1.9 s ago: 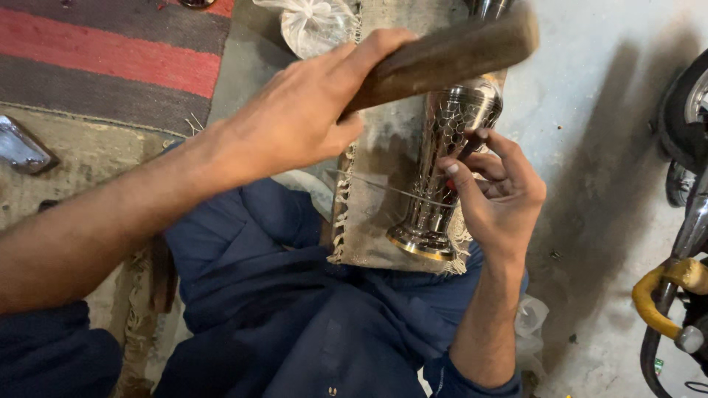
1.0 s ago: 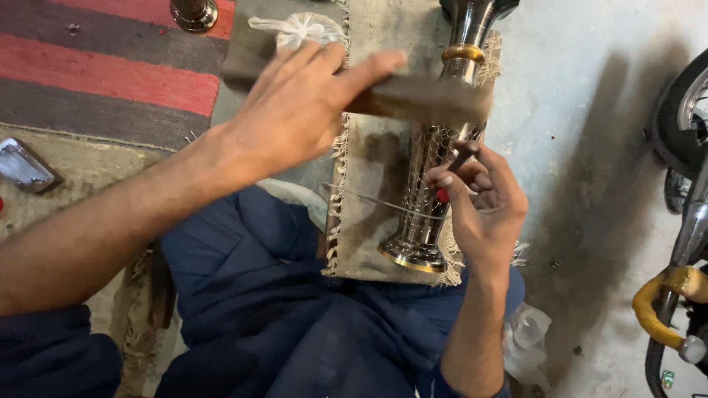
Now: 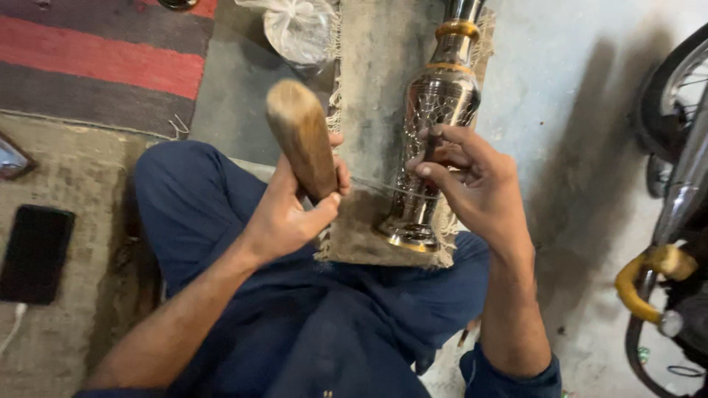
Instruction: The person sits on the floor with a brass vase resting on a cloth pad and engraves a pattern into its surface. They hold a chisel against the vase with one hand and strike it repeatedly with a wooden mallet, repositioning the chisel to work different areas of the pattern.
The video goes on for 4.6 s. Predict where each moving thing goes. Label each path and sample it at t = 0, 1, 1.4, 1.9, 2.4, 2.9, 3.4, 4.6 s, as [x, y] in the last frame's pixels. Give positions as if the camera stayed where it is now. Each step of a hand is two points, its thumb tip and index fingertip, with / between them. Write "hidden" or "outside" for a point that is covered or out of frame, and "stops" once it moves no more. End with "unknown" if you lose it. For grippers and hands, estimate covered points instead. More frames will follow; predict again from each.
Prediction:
wooden mallet stick: [308, 153] [337, 99] [339, 94] [333, 107] [348, 102] [321, 118] [305, 136] [444, 82]
metal chisel with red tape: [429, 155] [428, 148] [429, 145] [429, 145] [427, 147] [430, 148] [433, 153] [470, 167]
left hand: [335, 198]/[332, 137] [315, 145]/[326, 71] [320, 137]/[334, 63] [311, 132]/[342, 71] [311, 135]/[345, 76] [338, 164]/[341, 100] [283, 155]/[318, 99] [407, 82]/[468, 60]
right hand: [423, 167]/[430, 133] [419, 163]/[433, 129] [420, 162]/[434, 127] [424, 163]/[432, 127] [421, 163]/[431, 129] [425, 165]/[433, 131] [434, 162]/[434, 130] [459, 171]/[490, 149]

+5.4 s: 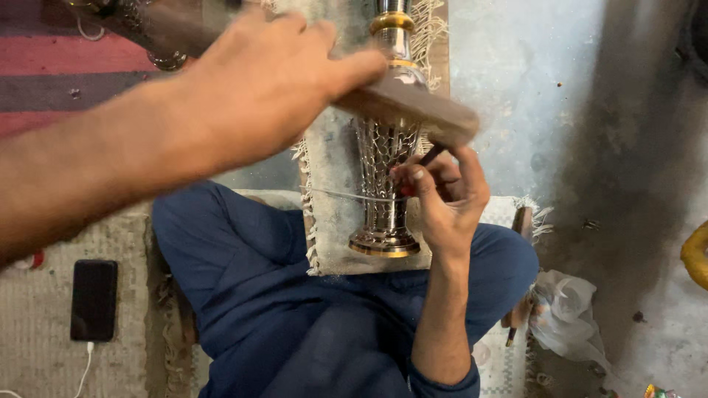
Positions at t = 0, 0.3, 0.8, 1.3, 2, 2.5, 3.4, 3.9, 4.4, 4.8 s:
wooden mallet stick: [332, 80] [347, 63] [338, 69] [372, 70] [287, 149] [294, 133] [280, 106] [270, 103] [281, 98] [284, 102]
metal chisel with red tape: [427, 159] [427, 158] [427, 158] [429, 163] [412, 146] [399, 145] [400, 140] stops
left hand: [323, 77]/[377, 51] [316, 75]/[389, 34] [304, 79]/[375, 44] [317, 95]/[383, 23] [319, 201]/[312, 144] [274, 175]/[277, 126] [259, 143]/[274, 72] [261, 120]/[284, 68] [261, 107]/[286, 58] [263, 109]/[294, 57]
right hand: [414, 167]/[434, 134] [415, 167]/[436, 133] [415, 166]/[435, 136] [415, 169]/[438, 139] [401, 158]/[409, 125] [392, 159]/[397, 123] [391, 154]/[403, 118] stops

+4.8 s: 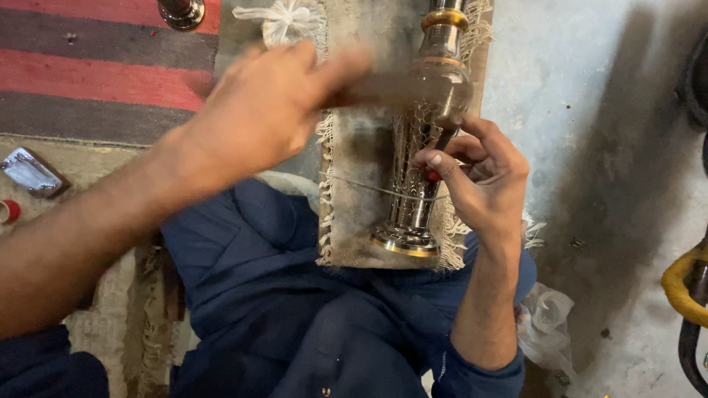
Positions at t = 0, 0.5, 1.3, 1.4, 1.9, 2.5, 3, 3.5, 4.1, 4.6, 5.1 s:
wooden mallet stick: [343, 88] [334, 68] [282, 176] [295, 176] [268, 188] [287, 188] [318, 191] [314, 170] [308, 156] [321, 156] [325, 148]
metal chisel with red tape: [444, 142] [444, 141] outside outside [500, 163] [419, 156] [419, 153] [418, 155] [415, 147] stops
engraved metal vase with gold bands: [429, 111] [429, 111] [429, 111] [429, 111] [431, 116] [440, 123] stops
left hand: [314, 92]/[363, 44] [317, 86]/[363, 27] [279, 195]/[296, 150] [303, 192]/[309, 144] [433, 263]/[439, 252] [289, 198]/[282, 161] [322, 224]/[309, 178] [318, 195]/[319, 150] [319, 189]/[300, 138] [310, 182]/[309, 125] [308, 174]/[317, 122]
right hand: [432, 155]/[446, 119] [433, 155]/[445, 120] outside outside [483, 164]/[498, 135] [425, 174]/[410, 142] [427, 167]/[410, 141] [427, 170]/[409, 141] [420, 165]/[407, 134] stops

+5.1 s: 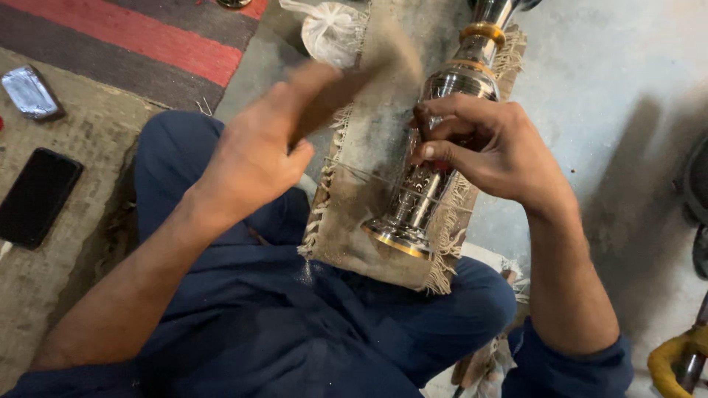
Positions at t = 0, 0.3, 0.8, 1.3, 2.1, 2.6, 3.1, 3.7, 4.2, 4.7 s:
wooden mallet stick: [329, 99] [325, 92] [319, 108] [290, 117] [265, 147] [258, 139] [285, 83] outside [285, 5] [348, 0]
metal chisel with red tape: [424, 132] [424, 130] [427, 132] [517, 122] [450, 244] [472, 180] [437, 156] [438, 152] stops
engraved metal vase with gold bands: [457, 93] [457, 93] [457, 93] [457, 93] [442, 107] [432, 110] stops
left hand: [303, 136]/[327, 65] [305, 130]/[309, 51] [305, 128]/[320, 55] [276, 155]/[287, 101] [413, 259]/[422, 257] [299, 150]/[301, 114] [269, 139]/[298, 81] [312, 28]/outside [314, 32]/outside [322, 33]/outside
right hand: [426, 148]/[419, 117] [426, 149]/[418, 114] [430, 152]/[418, 117] [509, 127]/[521, 106] [442, 254]/[453, 228] [452, 180]/[495, 158] [422, 157]/[450, 143] [420, 156]/[458, 136] stops

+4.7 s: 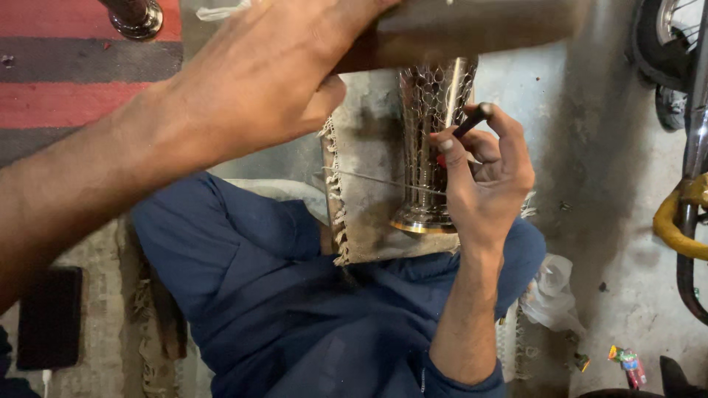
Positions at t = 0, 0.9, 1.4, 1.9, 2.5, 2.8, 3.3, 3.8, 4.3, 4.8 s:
wooden mallet stick: [387, 39] [412, 24] [425, 15] [451, 7] [418, 33] [410, 14] [413, 24] outside [420, 9] [400, 28]
metal chisel with red tape: [465, 127] [475, 125] [483, 122] [481, 124] [477, 124] [477, 123] [477, 123] [486, 119] [484, 128] [479, 130]
right hand: [448, 136]/[478, 106] [458, 130]/[486, 108] [467, 130]/[495, 96] [462, 132]/[497, 101] [462, 131]/[494, 98] [461, 130]/[491, 97] [463, 131]/[489, 97] [471, 126]/[498, 93] [470, 133]/[495, 98] [461, 138]/[497, 106]

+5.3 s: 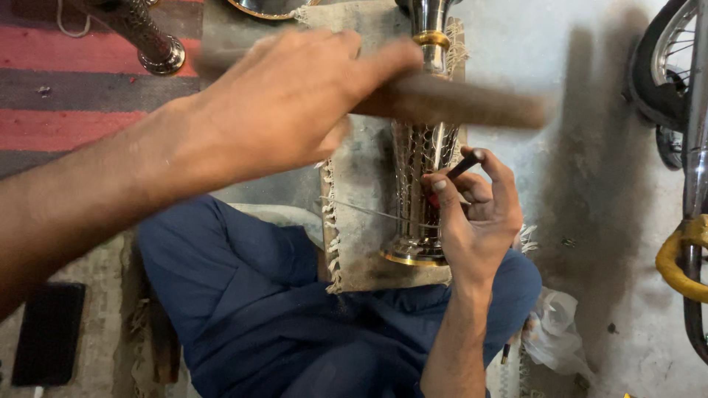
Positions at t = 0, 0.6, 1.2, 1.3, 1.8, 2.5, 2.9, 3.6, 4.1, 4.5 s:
wooden mallet stick: [376, 94] [365, 88] [355, 85] [392, 76] [422, 62] [301, 165] [329, 150] [339, 135] [343, 105] [350, 106]
metal chisel with red tape: [457, 170] [455, 172] [458, 170] [458, 170] [462, 170] [437, 158] stops
left hand: [342, 103]/[412, 60] [328, 100]/[405, 52] [342, 100]/[413, 46] [340, 98]/[414, 43] [374, 95]/[445, 48] [339, 218]/[329, 171] [310, 190]/[318, 129] [323, 163]/[355, 96] [322, 154]/[358, 89] [322, 148]/[357, 80]
right hand: [442, 178]/[475, 148] [443, 179]/[474, 146] [444, 179]/[471, 146] [445, 178]/[472, 145] [449, 176]/[475, 147] [434, 175]/[434, 135] stops

